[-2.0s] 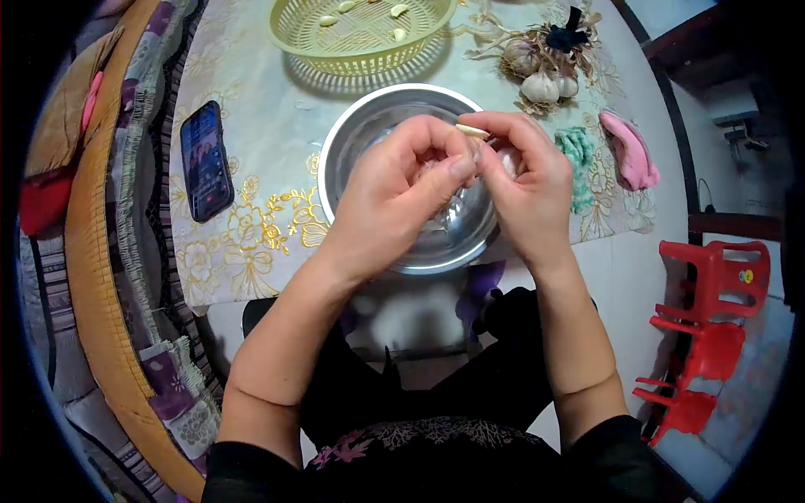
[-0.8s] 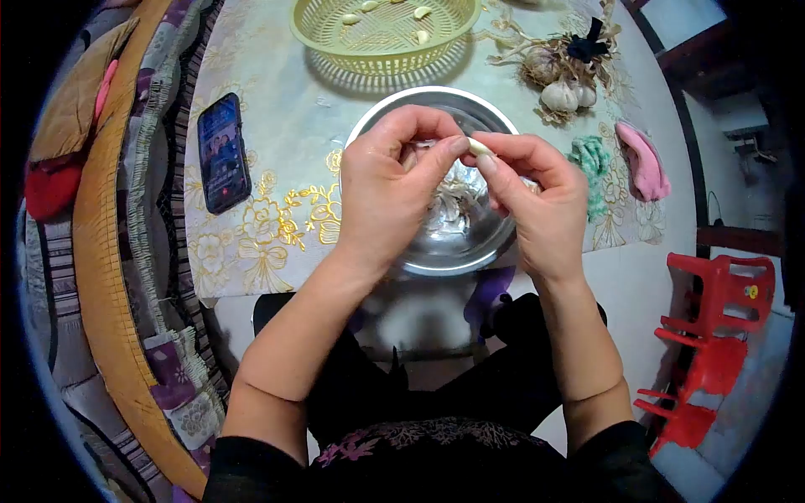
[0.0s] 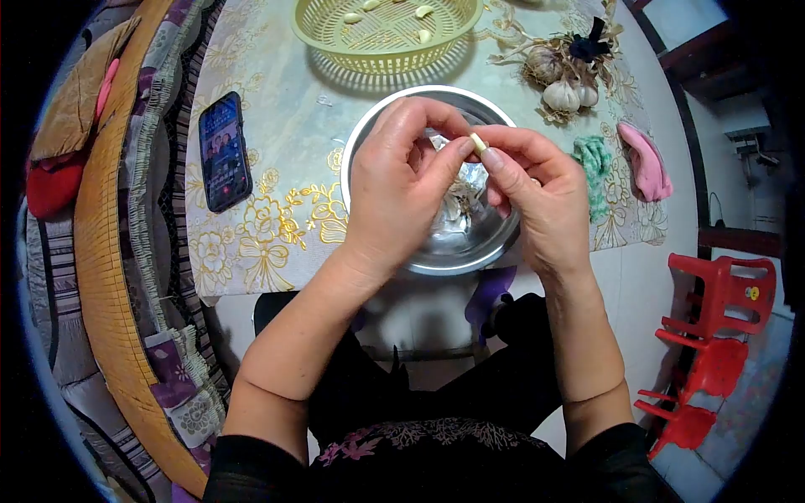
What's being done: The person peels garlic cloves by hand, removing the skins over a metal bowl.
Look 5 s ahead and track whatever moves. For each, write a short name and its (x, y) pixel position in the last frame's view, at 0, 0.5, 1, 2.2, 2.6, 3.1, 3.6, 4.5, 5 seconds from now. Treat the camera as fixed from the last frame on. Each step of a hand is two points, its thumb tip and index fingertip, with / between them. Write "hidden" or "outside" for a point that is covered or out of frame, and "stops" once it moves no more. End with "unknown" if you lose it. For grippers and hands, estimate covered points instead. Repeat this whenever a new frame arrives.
small garlic clove: (478, 143) (478, 148) (501, 136) (488, 143) (488, 158) (494, 150) (488, 160) (516, 139) (491, 165)
white unpeeled garlic piece: hidden hidden hidden (533, 180) (533, 183) hidden hidden (543, 196) (526, 209)
left hand: (466, 147)/(452, 137) (463, 149)/(455, 142) (471, 154)/(463, 144) (474, 152)/(467, 125) (471, 155)/(462, 148) (480, 154)/(472, 144) (474, 154)/(466, 150) (466, 147)/(469, 132) (471, 163)/(464, 148)
right hand: (487, 151)/(477, 138) (485, 155)/(478, 143) (518, 137)/(498, 128) (490, 152)/(484, 138) (488, 165)/(482, 150) (507, 155)/(492, 142) (497, 162)/(483, 149) (535, 137)/(509, 124) (505, 158)/(481, 149)

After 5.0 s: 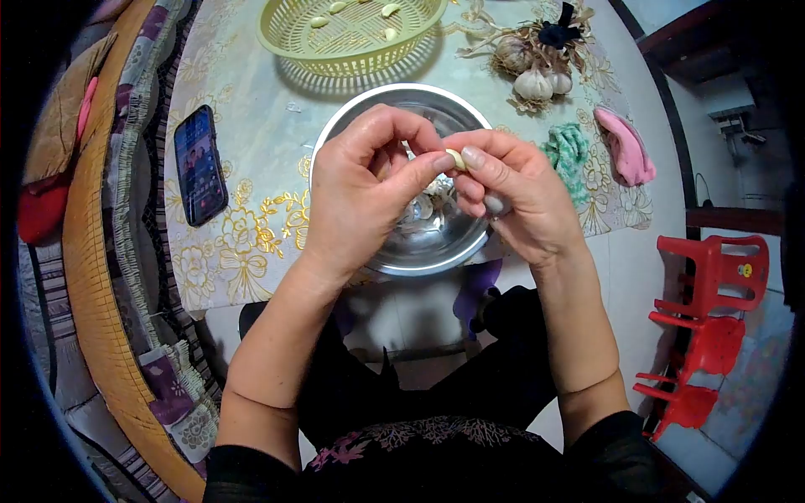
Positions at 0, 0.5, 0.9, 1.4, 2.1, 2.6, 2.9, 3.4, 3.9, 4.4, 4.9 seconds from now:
small garlic clove: (455, 160) (450, 148) (479, 131) (456, 152) (469, 137) (457, 149) (449, 155) (442, 158) (439, 157) (434, 162) (450, 141)
white unpeeled garlic piece: (494, 202) (503, 195) (510, 189) (493, 203) (504, 196) (492, 207) (493, 197) (494, 180) (491, 180) (489, 184) (506, 173)
left hand: (435, 160)/(427, 145) (437, 147)/(432, 144) (446, 150)/(447, 143) (432, 150)/(426, 136) (435, 143)/(426, 148) (450, 154)/(442, 166) (437, 141)/(444, 171) (420, 133)/(434, 164) (414, 131)/(422, 167) (416, 123)/(413, 164) (412, 115)/(415, 143)
right hand: (469, 152)/(445, 145) (469, 146)/(446, 140) (499, 124)/(468, 122) (471, 143)/(442, 143) (489, 130)/(468, 126) (477, 138)/(469, 146) (465, 148)/(462, 149) (451, 164)/(453, 150) (446, 165)/(450, 151) (442, 173)/(442, 154) (464, 159)/(461, 133)

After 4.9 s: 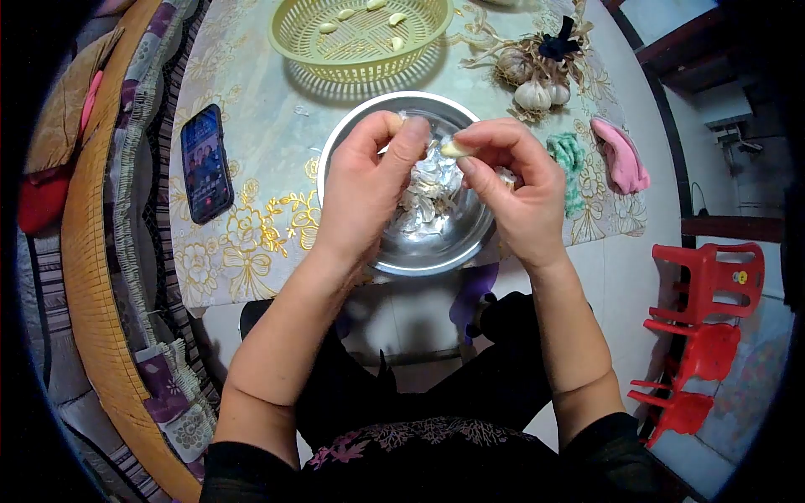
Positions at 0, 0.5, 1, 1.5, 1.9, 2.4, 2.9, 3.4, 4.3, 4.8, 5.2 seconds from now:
small garlic clove: (454, 148) (449, 155) (454, 151) (453, 151) (438, 162) (463, 138) (466, 136) (460, 138) (461, 132) (483, 131) (496, 126)
white unpeeled garlic piece: (506, 179) (500, 184) (506, 180) (504, 184) (490, 191) hidden hidden hidden hidden (505, 199) (514, 192)
left hand: (420, 122)/(421, 149) (434, 156)/(428, 156) (418, 137)/(423, 146) (435, 158)/(431, 149) (424, 161)/(418, 158) (438, 132)/(433, 140) (459, 140)/(448, 136) (447, 137)/(446, 139) (444, 143)/(432, 136) (458, 145)/(450, 141) (446, 162)/(442, 145)
right hand: (467, 165)/(464, 141) (454, 166)/(460, 151) (462, 163)/(465, 148) (462, 161)/(470, 150) (445, 172)/(455, 161) (490, 139)/(477, 128) (485, 142)/(493, 134) (484, 138)/(471, 130) (464, 139)/(449, 128) (499, 132)/(480, 132) (514, 128)/(486, 114)

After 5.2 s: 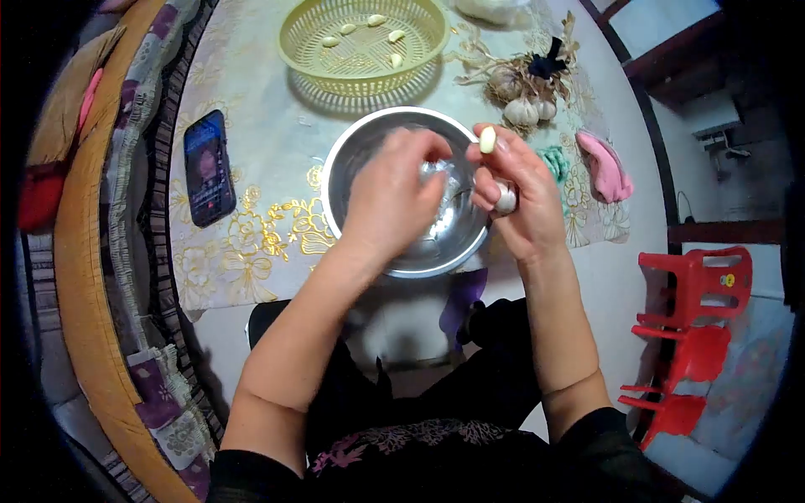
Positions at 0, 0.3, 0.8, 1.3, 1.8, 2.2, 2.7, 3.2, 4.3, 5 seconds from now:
small garlic clove: (487, 140) (461, 76) (386, 50) stops
small garlic clove: hidden hidden hidden (446, 165) (474, 167) (479, 162) (475, 174) (474, 178) (486, 156) (469, 159)
left hand: (443, 172)/(440, 156) (441, 185)/(443, 162) (432, 163)/(434, 143) (463, 166)/(453, 131) (467, 183)/(466, 133) (462, 168)/(467, 160) (457, 179)/(459, 173) (454, 178)/(452, 175) (471, 180)/(464, 170) (455, 158)/(458, 156)
right hand: (505, 142)/(480, 129) (448, 73)/(446, 69) (467, 128)/(475, 111) (524, 144)/(527, 130) (486, 165)/(482, 157) (496, 152)/(487, 157) (486, 160)/(483, 167) (483, 162)/(480, 166) (496, 156)/(484, 143) (478, 172)/(479, 161)

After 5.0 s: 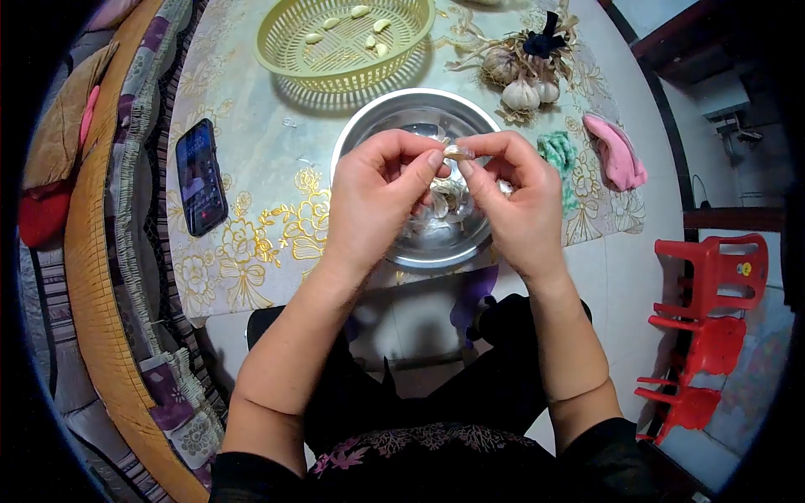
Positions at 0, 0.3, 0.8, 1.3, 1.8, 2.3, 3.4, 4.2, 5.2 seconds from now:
small garlic clove: (454, 152) (446, 156) (446, 158) (473, 141) (458, 160) (461, 162) (500, 125) (469, 176) (459, 163)
white unpeeled garlic piece: (504, 187) (495, 193) (492, 193) (500, 204) hidden hidden (523, 194) (507, 216) (504, 211)
left hand: (437, 153)/(442, 150) (433, 155)/(432, 156) (432, 156)/(425, 159) (431, 155)/(426, 154) (442, 167)/(437, 153) (443, 166)/(437, 161) (455, 185)/(448, 178) (454, 178)/(447, 169) (445, 164)/(434, 154)
right hand: (465, 167)/(466, 154) (458, 171)/(460, 154) (450, 168)/(446, 153) (481, 140)/(459, 133) (471, 158)/(459, 154) (477, 156)/(462, 160) (522, 126)/(503, 130) (480, 155)/(468, 164) (465, 165)/(452, 150)

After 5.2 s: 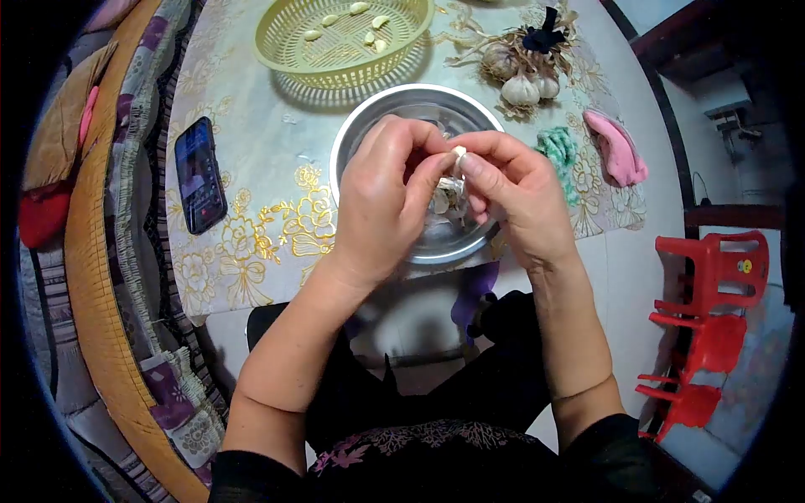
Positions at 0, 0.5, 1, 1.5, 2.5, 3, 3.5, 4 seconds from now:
small garlic clove: (459, 157) (472, 150) (462, 172) (482, 144) (469, 151) (454, 154) (454, 162) (464, 177)
left hand: (445, 159)/(434, 149) (435, 151)/(433, 132) (449, 164)/(442, 158) (466, 169)/(459, 166) (453, 159)/(447, 146) (440, 162)/(433, 157) (438, 165)/(429, 169) (426, 154)/(419, 153)
right hand: (465, 159)/(452, 145) (484, 146)/(456, 129) (476, 158)/(450, 150) (501, 138)/(477, 129) (489, 141)/(477, 161) (467, 153)/(468, 152) (472, 150)/(464, 160) (477, 163)/(460, 169)

